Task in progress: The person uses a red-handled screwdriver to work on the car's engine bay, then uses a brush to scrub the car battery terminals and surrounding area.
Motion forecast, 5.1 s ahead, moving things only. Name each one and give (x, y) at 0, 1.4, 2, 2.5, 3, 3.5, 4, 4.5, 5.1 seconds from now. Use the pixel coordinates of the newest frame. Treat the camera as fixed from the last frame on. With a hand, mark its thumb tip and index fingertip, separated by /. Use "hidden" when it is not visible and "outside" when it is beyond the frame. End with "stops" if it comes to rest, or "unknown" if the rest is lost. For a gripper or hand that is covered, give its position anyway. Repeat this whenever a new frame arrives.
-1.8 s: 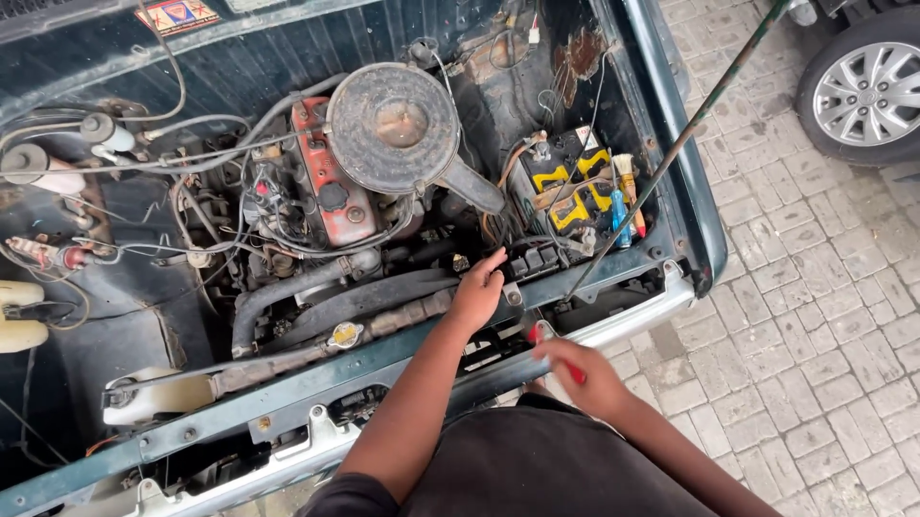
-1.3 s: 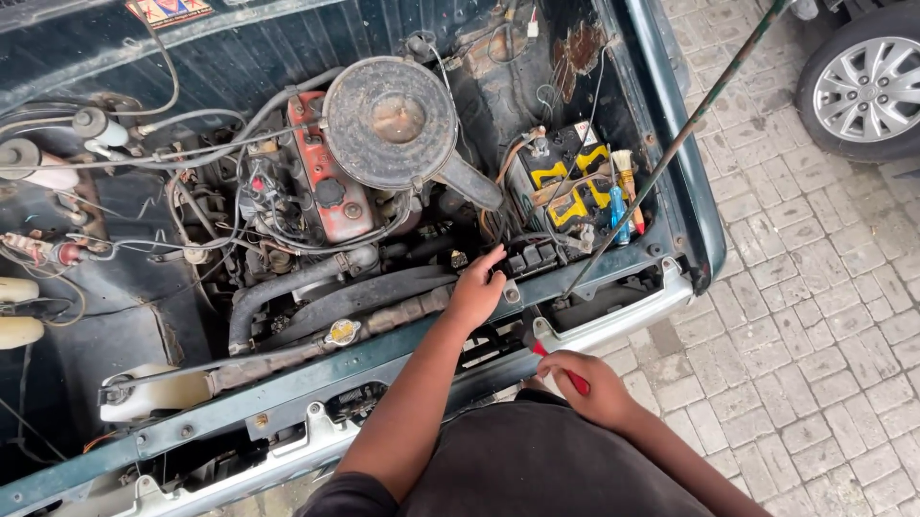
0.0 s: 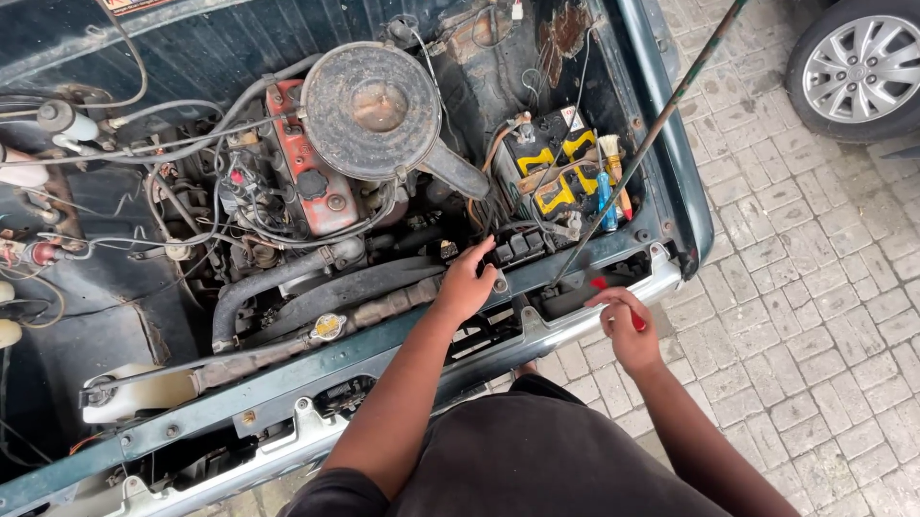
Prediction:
red-handled tool: (618, 303) (627, 283) (608, 313) (579, 331) (477, 301) (448, 302) (483, 285) (480, 285) (464, 315)
blue-handled screwdriver: (605, 195) (605, 195) (605, 195) (605, 195) (605, 195) (600, 180) (643, 280) (539, 342) (517, 351)
wooden paintbrush with red tip: (615, 172) (615, 172) (615, 172) (615, 172) (615, 172) (618, 162) (630, 250) (508, 309) (490, 333)
left hand: (489, 270)/(490, 236) (490, 268)/(492, 235) (489, 268)/(490, 236) (560, 346)/(565, 349) (483, 312)/(494, 342) (457, 318)/(479, 340) (500, 307)/(518, 321) (506, 306)/(521, 304) (492, 333)/(496, 326)
right hand: (618, 313)/(595, 304) (626, 293)/(604, 280) (609, 316)/(583, 318) (581, 323)/(570, 323) (597, 200)/(624, 192) (602, 200)/(616, 193) (639, 290)/(617, 296) (538, 350)/(524, 361) (507, 379)/(517, 325)

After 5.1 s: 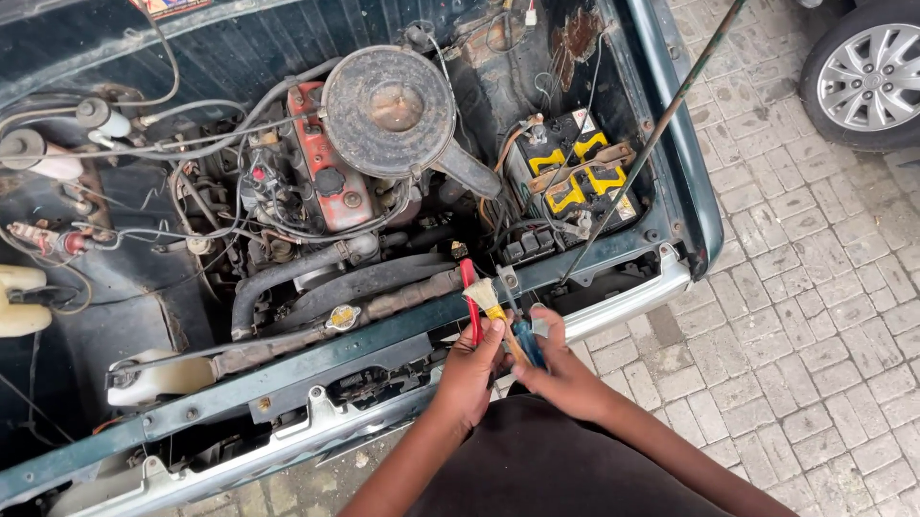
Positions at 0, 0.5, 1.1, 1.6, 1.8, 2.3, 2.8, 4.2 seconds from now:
red-handled tool: (473, 304) (456, 328) (368, 342) (341, 343) (345, 347) (338, 345) (346, 334) (456, 327)
blue-handled screwdriver: (525, 337) (497, 395) (442, 328) (387, 116) (387, 112) (387, 103) (390, 110) (390, 110)
wooden paintbrush with red tip: (499, 319) (481, 351) (394, 362) (361, 366) (366, 370) (364, 364) (375, 354) (595, 391)
left hand: (500, 322)/(504, 316) (476, 341)/(487, 360) (412, 344)/(413, 334) (384, 348)/(386, 360) (385, 352)/(391, 360) (378, 347)/(383, 352) (386, 336)/(386, 346) (479, 337)/(481, 329)
right hand: (514, 366)/(525, 315) (493, 376)/(487, 382) (458, 342)/(448, 352) (393, 145)/(398, 97) (408, 133)/(379, 91) (392, 143)/(385, 106) (387, 150)/(396, 98) (601, 337)/(578, 346)

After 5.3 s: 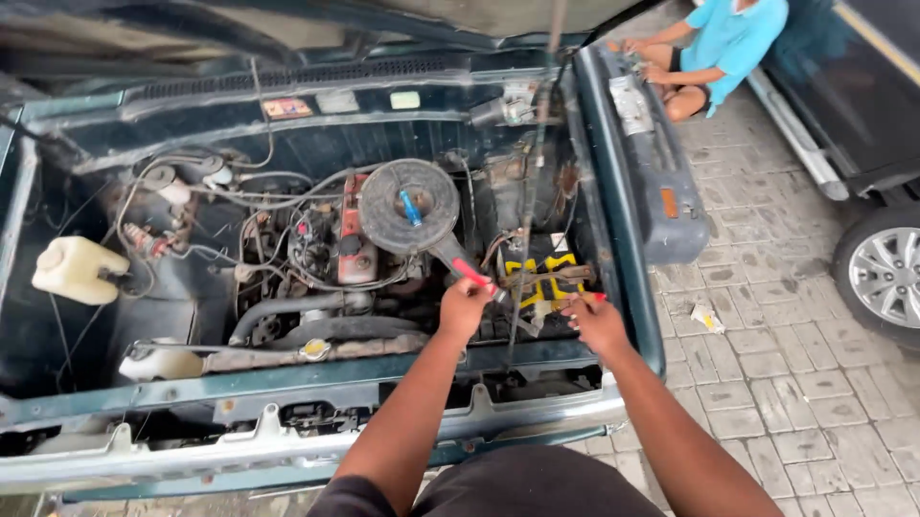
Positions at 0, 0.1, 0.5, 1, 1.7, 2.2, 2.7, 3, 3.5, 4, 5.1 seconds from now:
red-handled tool: (474, 277) (474, 274) (507, 286) (520, 291) (523, 295) (517, 296) (524, 299) (514, 287) (453, 257) (486, 276) (487, 281)
wooden paintbrush with red tip: (563, 303) (560, 293) (552, 278) (551, 285) (579, 290) (564, 311) (592, 284) (577, 280) (537, 268) (555, 288) (524, 305)
left hand: (490, 289)/(490, 283) (487, 282)/(490, 278) (512, 292)/(513, 293) (522, 293)/(521, 288) (525, 300)/(522, 295) (522, 301)/(519, 298) (529, 302)/(522, 305) (517, 293)/(517, 293) (467, 262)/(469, 264) (501, 299)/(491, 298) (498, 301)/(489, 309)
right hand: (574, 302)/(568, 308) (570, 286)/(564, 298) (548, 276)/(558, 293) (546, 282)/(555, 293) (586, 289)/(579, 309) (561, 311)/(560, 321) (597, 281)/(599, 293) (577, 279)/(576, 292) (538, 271)/(554, 292) (560, 279)/(556, 292) (516, 295)/(521, 313)

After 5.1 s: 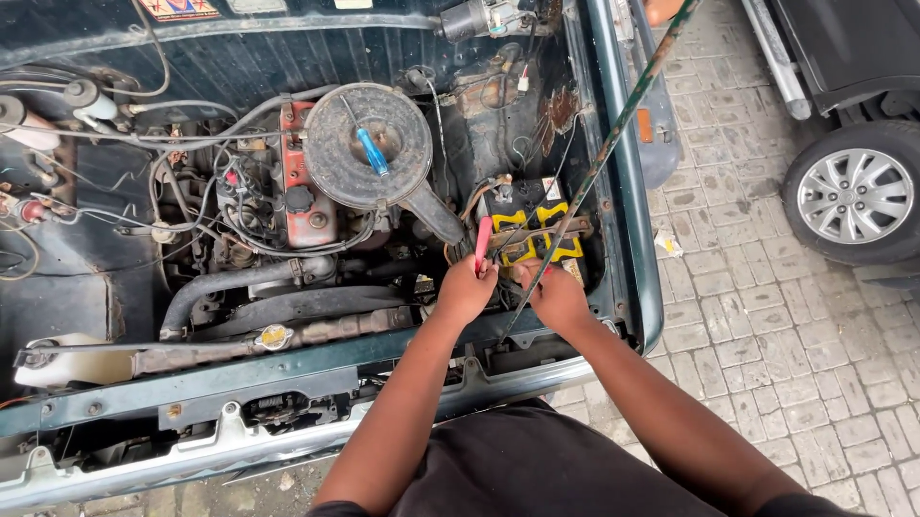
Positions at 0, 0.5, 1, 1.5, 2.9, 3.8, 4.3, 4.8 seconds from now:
wooden paintbrush with red tip: (526, 279) (532, 272) (542, 269) (565, 292) (591, 248) (586, 260) (610, 232) (606, 227)
right hand: (519, 267)/(522, 285) (523, 261)/(523, 270) (538, 268)/(538, 285) (563, 290)/(570, 300) (588, 248)/(601, 270) (585, 270)/(578, 261) (604, 240)/(604, 233) (606, 234)/(619, 240)

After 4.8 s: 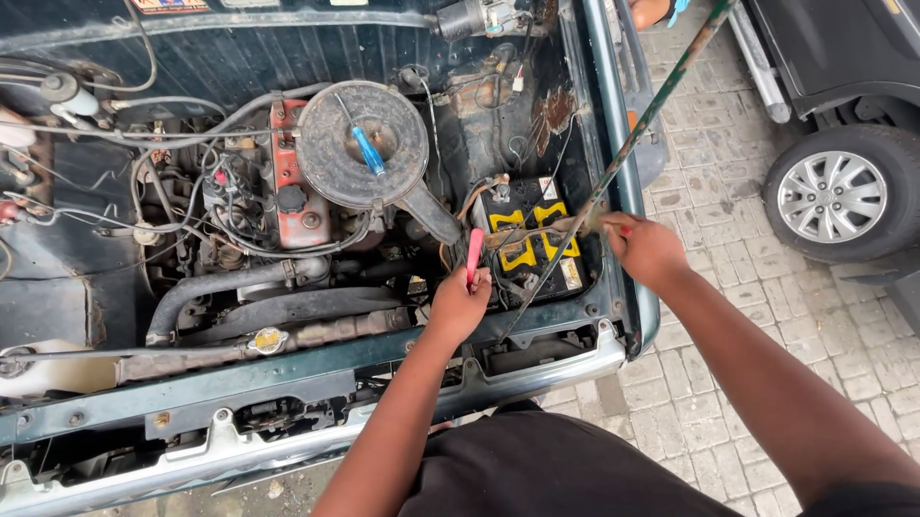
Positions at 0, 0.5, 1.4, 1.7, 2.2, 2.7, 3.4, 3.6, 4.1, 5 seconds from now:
red-handled tool: (473, 258) (471, 264) (476, 266) (475, 268) (477, 271) (474, 277) (472, 280) (477, 280) (483, 281) (464, 283)
wooden paintbrush with red tip: (604, 225) (611, 274) (628, 318) (618, 326) (552, 344) (536, 343) (587, 313) (557, 343) (588, 283) (571, 218)
left hand: (487, 283)/(481, 293) (484, 289)/(475, 300) (494, 290)/(484, 301) (492, 293)/(482, 303) (494, 295)/(482, 305) (491, 300)/(480, 312) (490, 303)/(480, 315) (493, 302)/(484, 314) (498, 305)/(485, 316) (477, 303)/(468, 315)
right hand: (604, 231)/(617, 238) (601, 286)/(622, 313) (625, 318)/(634, 341) (622, 320)/(613, 332) (559, 350)/(548, 361) (545, 343)/(532, 347) (597, 320)/(578, 309) (575, 339)/(557, 344) (597, 282)/(579, 284) (579, 222)/(576, 243)

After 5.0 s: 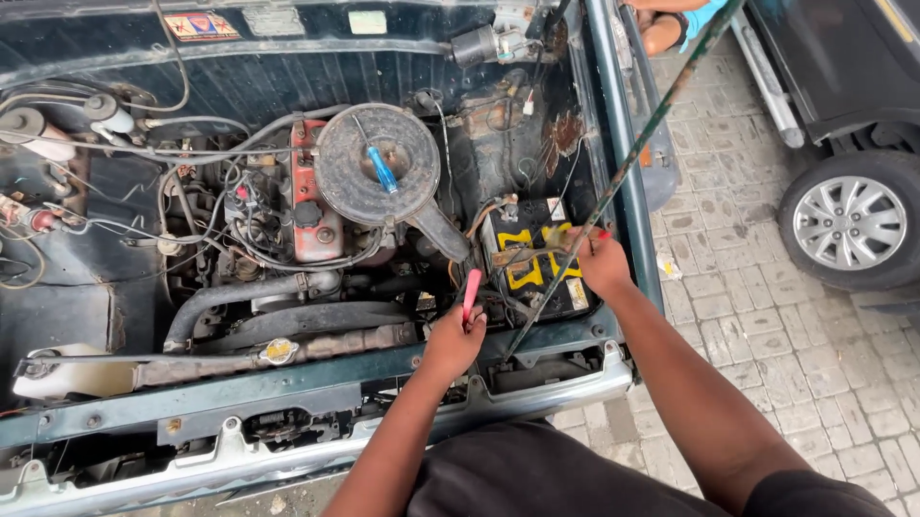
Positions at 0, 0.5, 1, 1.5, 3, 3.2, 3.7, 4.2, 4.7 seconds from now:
red-handled tool: (470, 299) (467, 297) (466, 300) (464, 298) (415, 303) (416, 304) (416, 303) (441, 261) (490, 229)
wooden paintbrush with red tip: (576, 237) (575, 202) (563, 190) (518, 231) (530, 201) (549, 198) (538, 211) (559, 223) (581, 269)
left hand: (482, 318)/(473, 330) (481, 317)/(473, 329) (477, 319)/(469, 331) (475, 316)/(469, 329) (431, 312)/(447, 306) (431, 314)/(448, 307) (431, 312)/(445, 310) (444, 273)/(457, 277) (502, 238)/(500, 232)
right hand: (584, 241)/(581, 262) (577, 200)/(581, 216) (554, 186)/(574, 209) (518, 228)/(517, 236) (529, 202)/(526, 213) (553, 198)/(546, 205) (539, 206)/(547, 223) (563, 220)/(558, 221) (582, 269)/(568, 265)

